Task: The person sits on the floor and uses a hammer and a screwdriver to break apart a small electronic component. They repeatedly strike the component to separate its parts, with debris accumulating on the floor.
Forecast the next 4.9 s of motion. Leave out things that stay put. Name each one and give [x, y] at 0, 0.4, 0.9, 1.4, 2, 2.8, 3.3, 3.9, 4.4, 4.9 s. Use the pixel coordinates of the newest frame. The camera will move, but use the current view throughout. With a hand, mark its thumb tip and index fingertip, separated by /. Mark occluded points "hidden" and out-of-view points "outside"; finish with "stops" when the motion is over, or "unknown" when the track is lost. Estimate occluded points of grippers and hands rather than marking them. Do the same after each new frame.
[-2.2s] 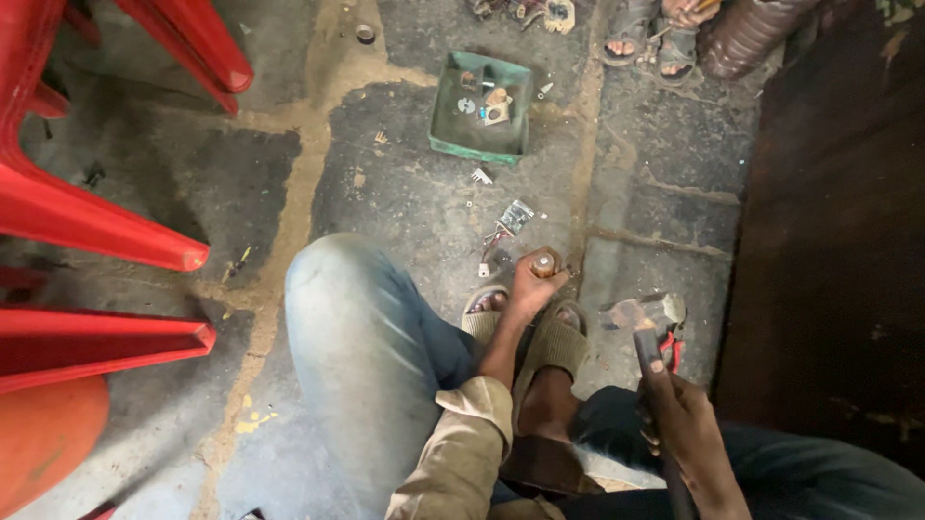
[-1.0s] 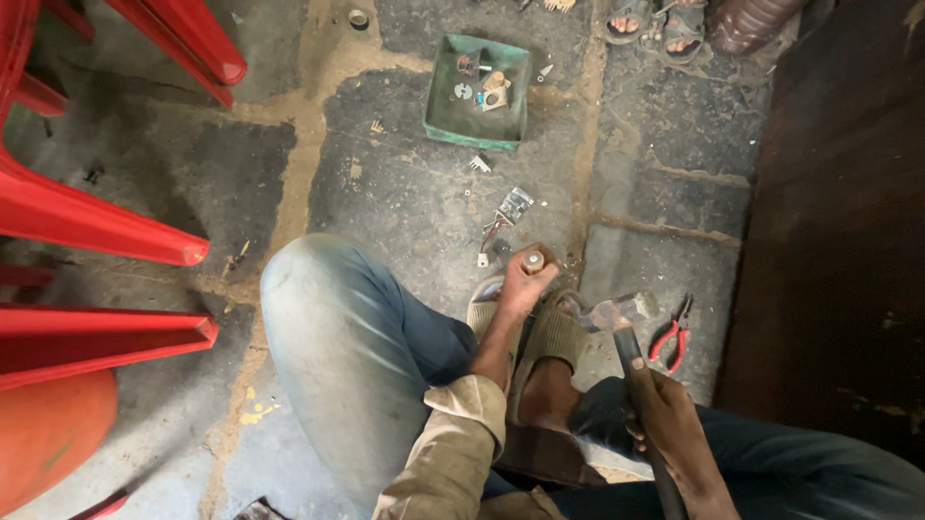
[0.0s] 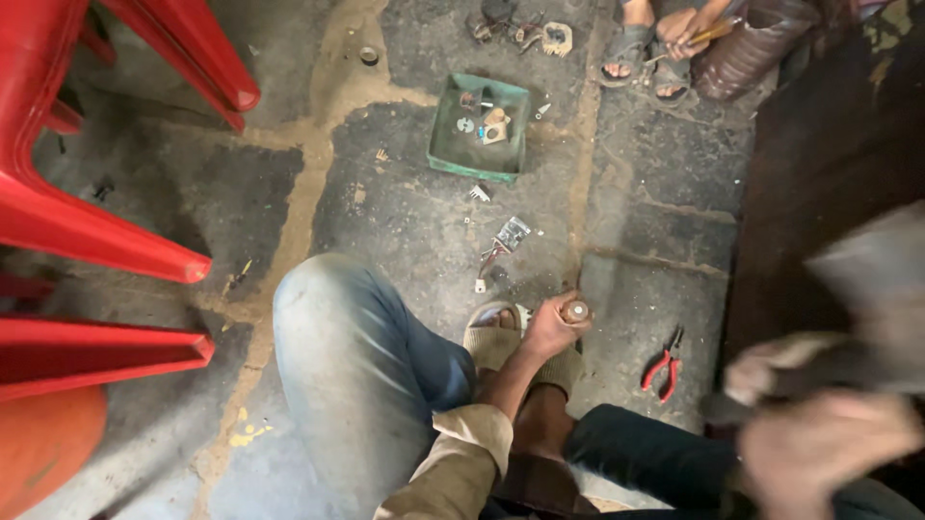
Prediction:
hammer with dark handle: [853, 347] [695, 361] [653, 368] [649, 336] [690, 351] [640, 374] [835, 464] [680, 376] [657, 380] [650, 379]
orange-handled screwdriver: [574, 313] [552, 298] [539, 294] [565, 313] [565, 302] [542, 296] [575, 313] [547, 285] [545, 297] [542, 294]
left hand: [591, 322]/[583, 317] [570, 304]/[568, 301] [563, 303]/[559, 299] [586, 317]/[580, 309] [582, 304]/[582, 300] [564, 305]/[559, 304] [589, 318]/[584, 318] [570, 288]/[563, 284] [572, 302]/[561, 303] [565, 301]/[560, 300]
right hand: [793, 372]/[757, 372] [694, 359]/[682, 391] [653, 365]/[642, 396] [652, 349]/[650, 382] [685, 357]/[672, 389] [641, 370]/[629, 400] [860, 400]/[783, 382] [694, 356]/[666, 389] [665, 366]/[647, 396] [658, 366]/[641, 402]

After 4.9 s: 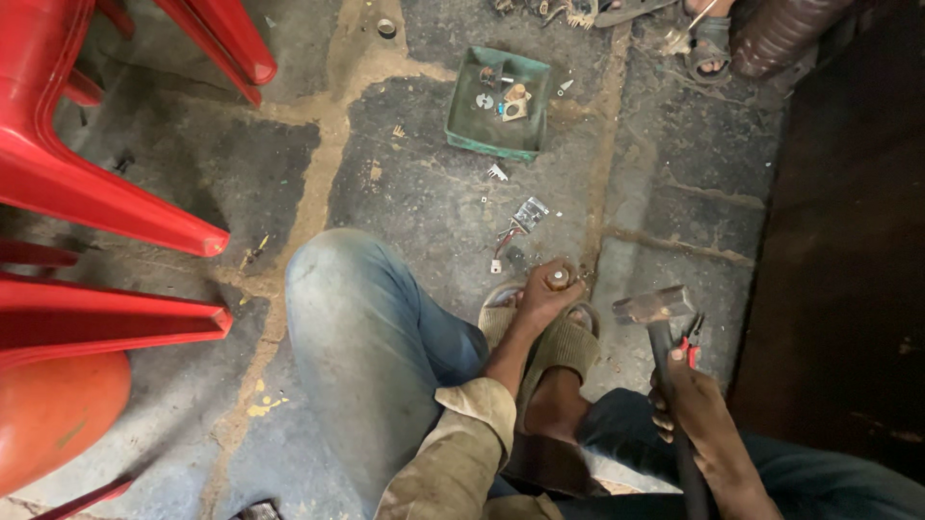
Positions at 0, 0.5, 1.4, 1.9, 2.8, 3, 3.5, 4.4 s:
hammer with dark handle: [666, 365] [662, 369] [652, 379] [656, 326] [682, 372] [664, 380] [672, 369] [899, 329]
orange-handled screwdriver: [558, 277] [556, 280] [553, 287] [568, 291] [568, 274] [565, 282] [578, 292] [604, 302]
left hand: [581, 285]/[576, 283] [580, 286]/[571, 287] [577, 296]/[571, 295] [590, 301]/[590, 294] [588, 281]/[582, 278] [589, 290]/[585, 287] [599, 303]/[598, 287] [619, 312]/[623, 294]
right hand: [675, 353]/[656, 388] [669, 360]/[653, 392] [663, 376]/[649, 409] [653, 337]/[653, 369] [685, 373]/[673, 406] [666, 376]/[659, 417] [674, 368]/[661, 407] [856, 329]/[804, 348]

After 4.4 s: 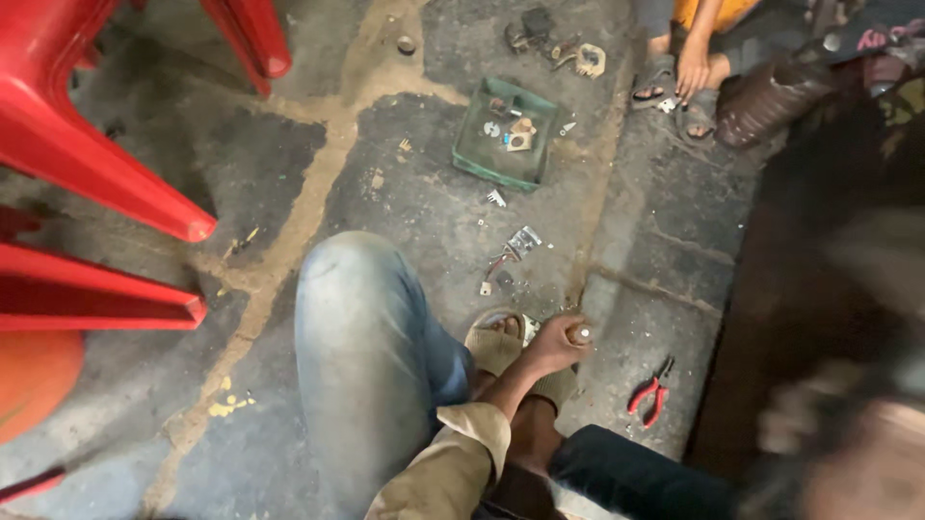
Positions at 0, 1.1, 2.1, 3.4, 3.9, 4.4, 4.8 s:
hammer with dark handle: [853, 390] [650, 402] [691, 440] [660, 425] [846, 344] [682, 390] [650, 398]
orange-handled screwdriver: [580, 335] [585, 350] [560, 323] [545, 314] [575, 329] [577, 329] [545, 308]
left hand: [593, 346]/[598, 329] [598, 365]/[599, 350] [582, 330]/[573, 325] [565, 322]/[561, 322] [591, 334]/[580, 330] [592, 339]/[588, 328] [568, 311]/[558, 312]
right hand: [817, 387]/[768, 400] [647, 409]/[633, 434] [707, 441]/[671, 469] [671, 427]/[653, 464] [811, 382]/[769, 379] [685, 390]/[671, 424] [658, 394]/[639, 427]

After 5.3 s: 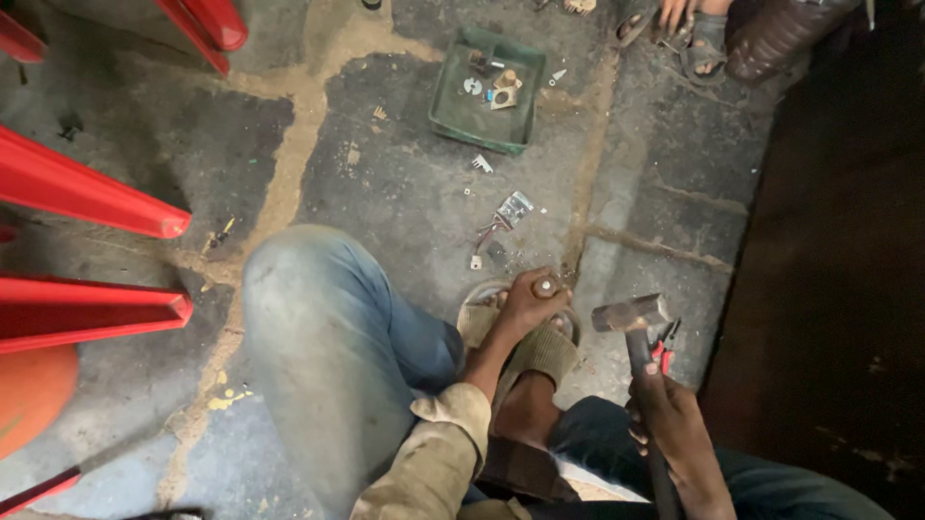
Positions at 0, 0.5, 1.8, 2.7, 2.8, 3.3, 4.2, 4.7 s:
hammer with dark handle: [645, 371] [690, 316] [656, 355] [617, 401] [605, 379] [597, 374] stops
orange-handled screwdriver: [545, 287] [564, 283] [590, 309] [601, 250] [627, 172] [540, 175] [555, 210] [529, 197]
left hand: [567, 294]/[562, 294] [581, 293]/[576, 288] [602, 321]/[598, 303] [631, 250]/[621, 225] [650, 185]/[640, 153] [549, 186]/[540, 162] [565, 221]/[553, 197] [556, 205]/[541, 188]
right hand: [647, 366]/[633, 398] [707, 324]/[697, 344] [654, 365]/[672, 366] [604, 392]/[606, 402] [578, 393]/[613, 377] [520, 329]/[539, 291] [509, 316]/[535, 280] [511, 336]/[511, 288]

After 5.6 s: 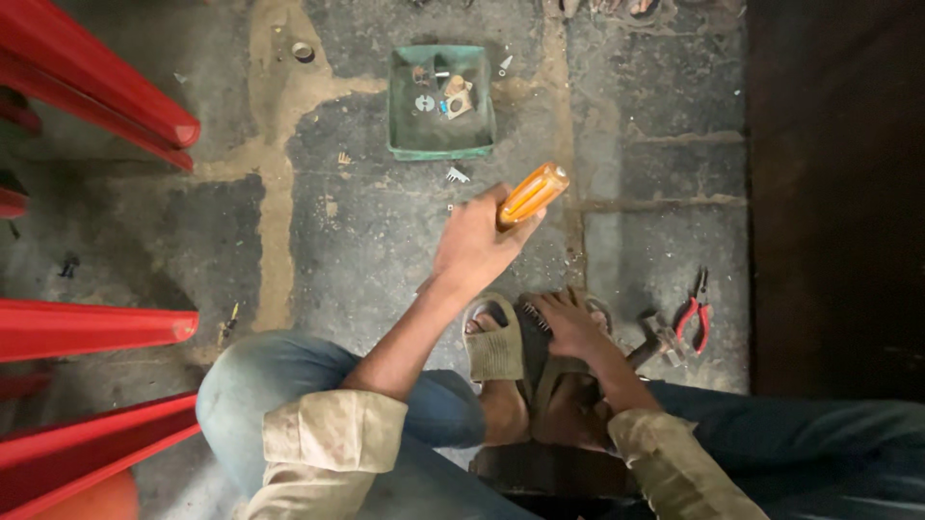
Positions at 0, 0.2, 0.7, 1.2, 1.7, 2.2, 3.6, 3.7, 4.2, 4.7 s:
hammer with dark handle: [642, 355] [642, 355] [642, 355] [642, 355] [638, 374] [646, 379] [644, 379] [645, 378] [646, 379] [650, 302]
orange-handled screwdriver: [516, 208] [516, 209] [524, 221] [529, 251] [534, 284] [548, 290] [554, 280] [553, 274] [552, 275] [570, 291]
left hand: [540, 212]/[513, 214] [541, 214]/[513, 214] [548, 228]/[523, 229] [561, 246]/[548, 261] [567, 285]/[557, 292] [582, 290]/[566, 295] [585, 284]/[578, 283] [580, 278]/[575, 273] [581, 277]/[574, 278] [593, 297]/[583, 304]
right hand: [550, 342]/[526, 295] [549, 331]/[535, 290] [558, 341]/[537, 320] [593, 311]/[592, 290] [631, 355]/[682, 373] [633, 370]/[683, 395] [626, 373]/[670, 394] [626, 374]/[669, 394] [624, 373]/[664, 390] [646, 325]/[643, 329]

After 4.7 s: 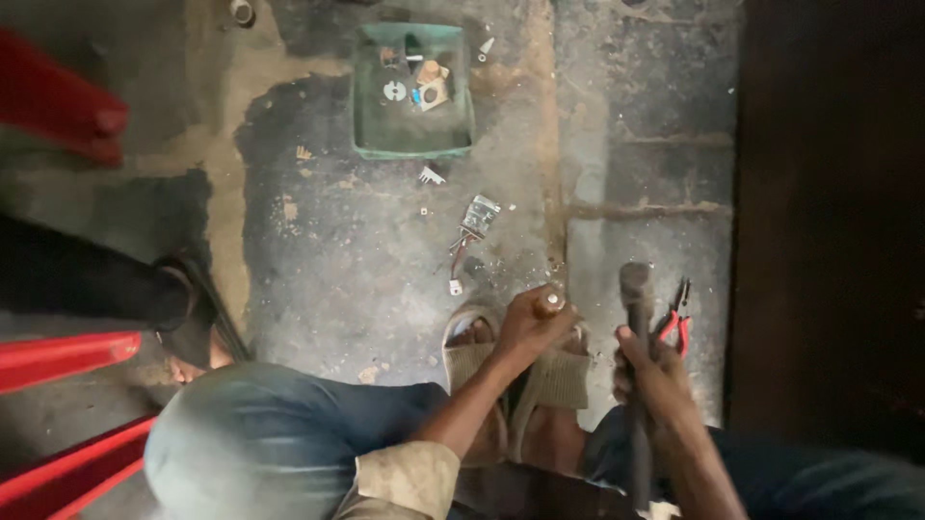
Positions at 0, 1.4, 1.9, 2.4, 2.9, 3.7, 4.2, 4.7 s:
hammer with dark handle: [639, 347] [655, 370] [685, 361] [645, 392] [638, 396] [633, 380] [871, 376] [669, 387]
orange-handled screwdriver: [549, 302] [569, 315] [550, 285] [529, 286] [517, 293] [534, 305] [564, 304] [547, 290]
left hand: [573, 309]/[563, 316] [586, 324]/[569, 325] [576, 286]/[566, 294] [568, 283]/[544, 293] [558, 294]/[540, 289] [562, 305]/[552, 317] [587, 300]/[563, 314] [572, 287]/[565, 294]
right hand: [626, 340]/[623, 343] [670, 363]/[673, 378] [677, 338]/[667, 373] [635, 358]/[629, 389] [621, 372]/[618, 402] [618, 363]/[613, 397] [859, 433]/[777, 412] [662, 358]/[656, 393]

